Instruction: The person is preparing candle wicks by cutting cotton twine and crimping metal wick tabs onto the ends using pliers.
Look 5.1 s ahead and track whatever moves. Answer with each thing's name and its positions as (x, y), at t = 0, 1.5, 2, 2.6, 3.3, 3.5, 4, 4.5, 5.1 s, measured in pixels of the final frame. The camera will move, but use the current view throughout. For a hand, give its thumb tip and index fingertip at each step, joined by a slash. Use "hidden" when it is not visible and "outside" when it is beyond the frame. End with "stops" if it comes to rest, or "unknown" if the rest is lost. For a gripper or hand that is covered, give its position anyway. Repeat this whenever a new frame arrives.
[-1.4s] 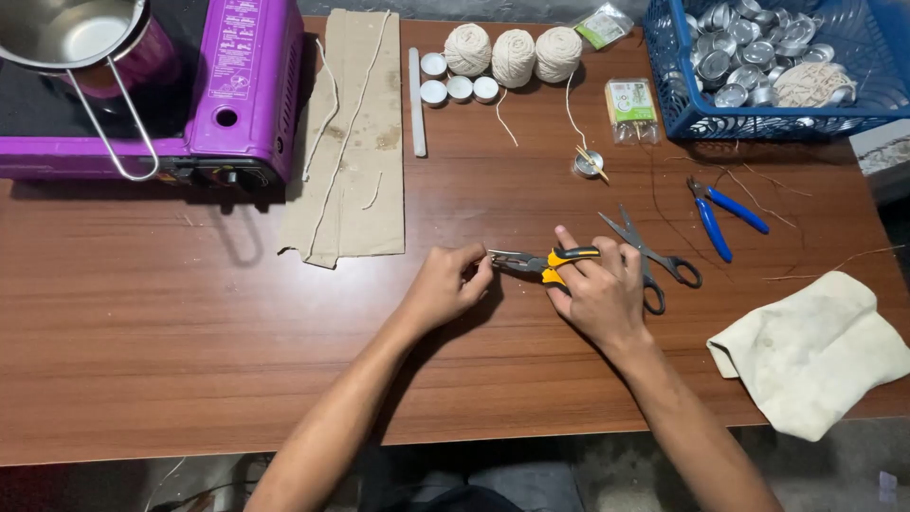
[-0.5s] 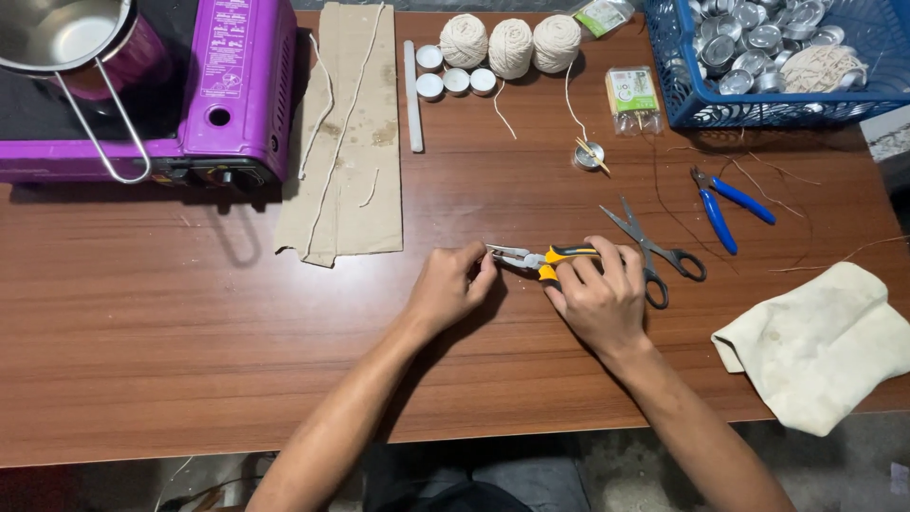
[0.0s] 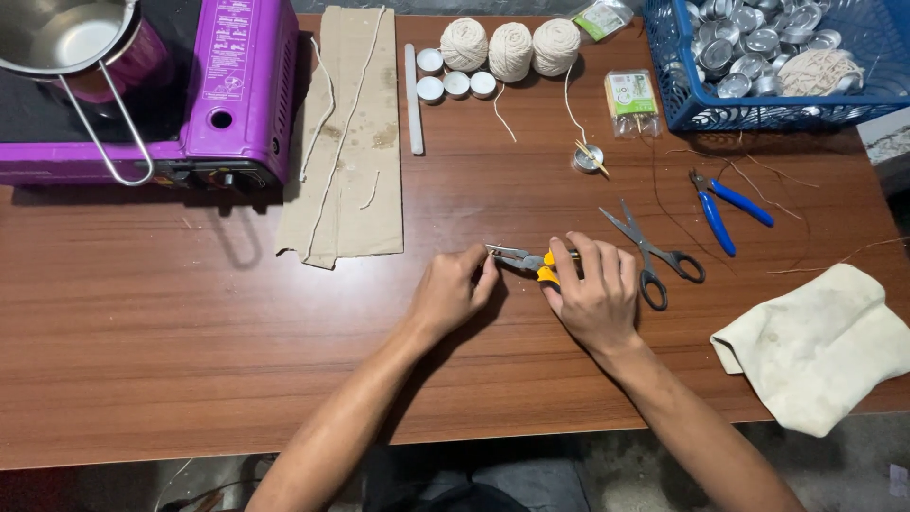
yellow and black needle-nose pliers: (546, 266) (545, 268) (545, 265) (546, 260) (542, 264) (542, 264) (542, 264) (542, 265) (557, 250)
left hand: (491, 265)/(486, 272) (491, 263)/(486, 272) (490, 261)/(484, 273) (488, 259)/(483, 274) (487, 257)/(480, 273) (488, 257)/(481, 274) (488, 258)/(483, 273) (486, 256)/(484, 265) (472, 242)/(469, 263)
right hand: (541, 269)/(558, 242) (549, 268)/(558, 248) (550, 271)/(561, 256) (551, 270)/(561, 271) (546, 271)/(557, 280) (545, 272)/(558, 280) (548, 270)/(557, 280) (544, 274)/(558, 279) (560, 271)/(573, 274)

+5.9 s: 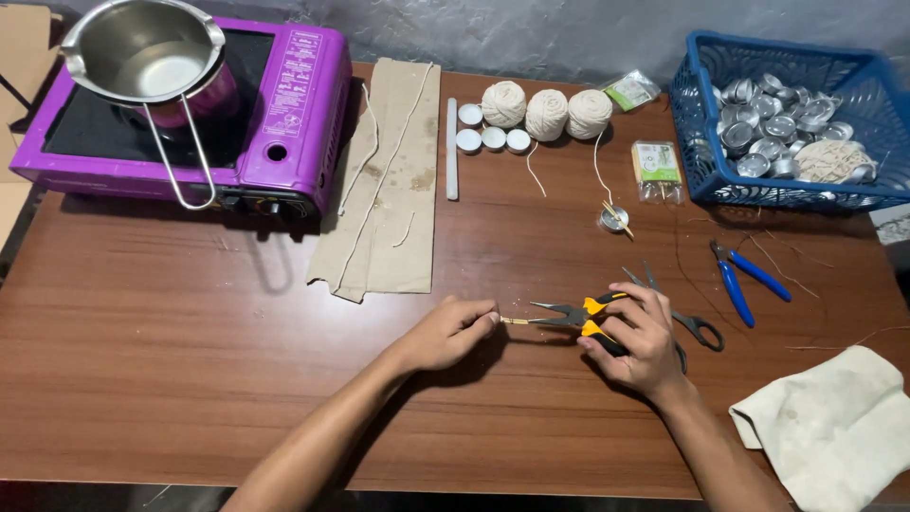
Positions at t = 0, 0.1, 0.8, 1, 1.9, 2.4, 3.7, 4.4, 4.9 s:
small wire-bound wooden toothpick bundle: (510, 321) (512, 317) (518, 325) (519, 326) stops
left hand: (490, 315)/(482, 337) (491, 313)/(483, 336) (503, 321)/(491, 344) (504, 322)/(490, 345) (503, 326)/(498, 343) (509, 332)/(502, 344) (508, 326)/(499, 340) stops
right hand: (577, 338)/(606, 344) (575, 340)/(604, 347) (567, 343)/(599, 351) (566, 345)/(598, 351) (562, 344)/(600, 339) (562, 344)/(583, 310) (569, 339)/(592, 310) (569, 336)/(598, 338) (574, 334)/(604, 339)

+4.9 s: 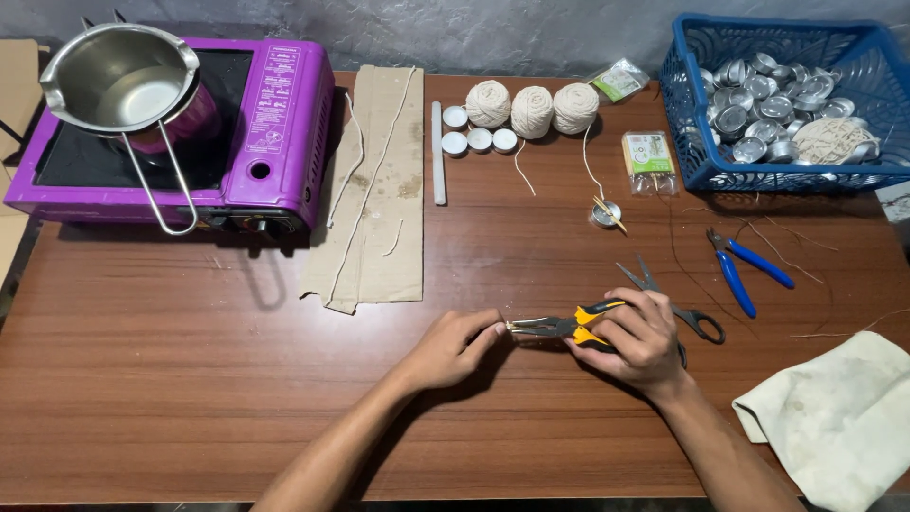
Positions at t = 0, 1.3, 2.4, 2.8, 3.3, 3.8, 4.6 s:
right hand: (567, 335)/(598, 340) (570, 342)/(605, 341) (558, 343)/(587, 311) (558, 343)/(590, 312) (559, 339)/(591, 313) (570, 333)/(595, 309) (568, 331)/(606, 334)

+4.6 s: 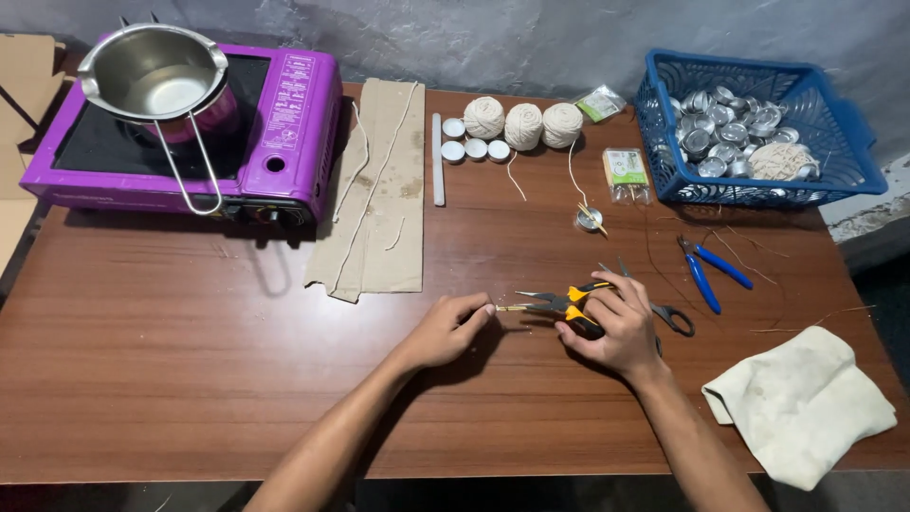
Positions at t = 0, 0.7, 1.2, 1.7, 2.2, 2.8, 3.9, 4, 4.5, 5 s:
yellow and black needle-nose pliers: (572, 303) (553, 308) (555, 304) (555, 304) (555, 304) (555, 304) (552, 306) (553, 307) (565, 299) (577, 304)
small wire-bound wooden toothpick bundle: (508, 307) (517, 328) (520, 335) (523, 336) (522, 335) (523, 334) (519, 323) (513, 316) (496, 297) (497, 305)
left hand: (487, 307)/(479, 326) (500, 328)/(491, 342) (507, 335)/(507, 350) (509, 337)/(503, 352) (511, 335)/(505, 352) (510, 332)/(505, 350) (498, 322)/(493, 340) (492, 315)/(486, 334) (476, 298)/(469, 319) (477, 303)/(469, 324)
right hand: (557, 319)/(590, 323) (548, 323)/(567, 315) (525, 345)/(523, 334) (528, 342)/(528, 337) (528, 337)/(528, 335) (529, 336)/(528, 332) (555, 331)/(567, 303) (557, 328)/(573, 308) (565, 315)/(582, 317) (567, 324)/(587, 321)

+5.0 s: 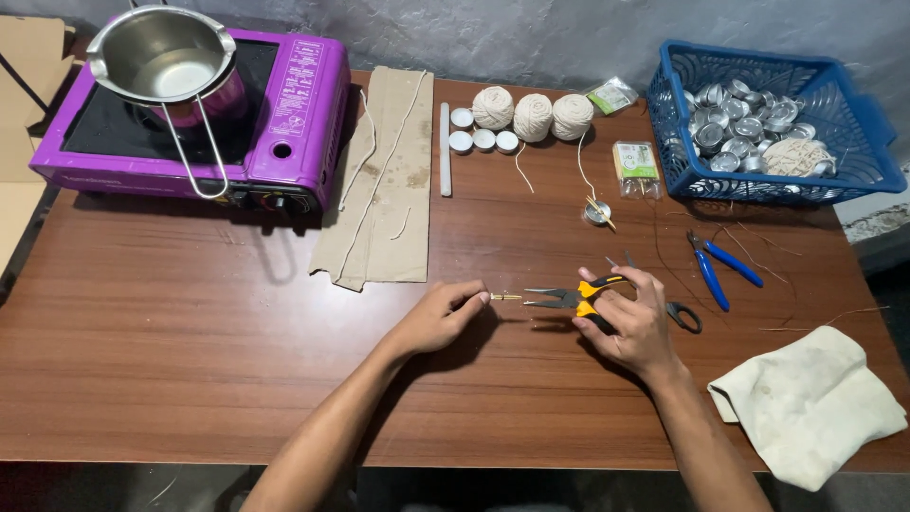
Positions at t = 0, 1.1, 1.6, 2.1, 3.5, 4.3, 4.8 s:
yellow and black needle-nose pliers: (584, 299) (569, 308) (568, 309) (566, 312) (570, 319) (564, 313) (564, 310)
left hand: (483, 295)/(474, 315) (494, 304)/(481, 325) (496, 306)/(484, 325) (492, 303)/(482, 323) (496, 308)/(489, 326) (495, 306)/(486, 330) (490, 303)/(481, 328)
right hand: (573, 318)/(594, 315) (556, 326)/(579, 321) (554, 327)/(579, 324) (555, 330)/(582, 329) (588, 315)/(581, 304) (576, 313)/(578, 309) (578, 308)/(588, 318)

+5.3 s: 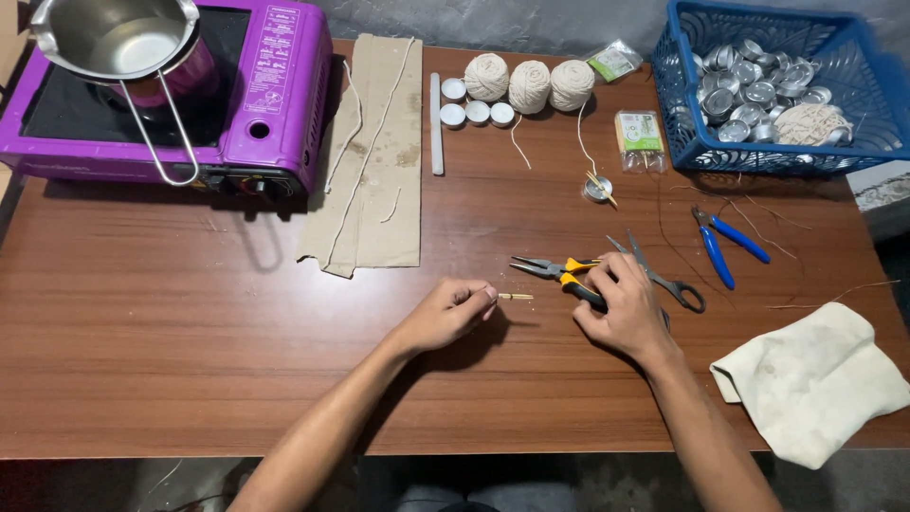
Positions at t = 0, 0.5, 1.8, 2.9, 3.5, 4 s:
small wire-bound wooden toothpick bundle: (513, 296) (518, 307) (523, 310) stops
left hand: (493, 294)/(487, 321) (507, 306)/(500, 333) (513, 311)/(504, 326) stops
right hand: (586, 299)/(593, 292) (526, 322)/(525, 304) (527, 317)/(531, 318) (532, 310)/(527, 308) stops

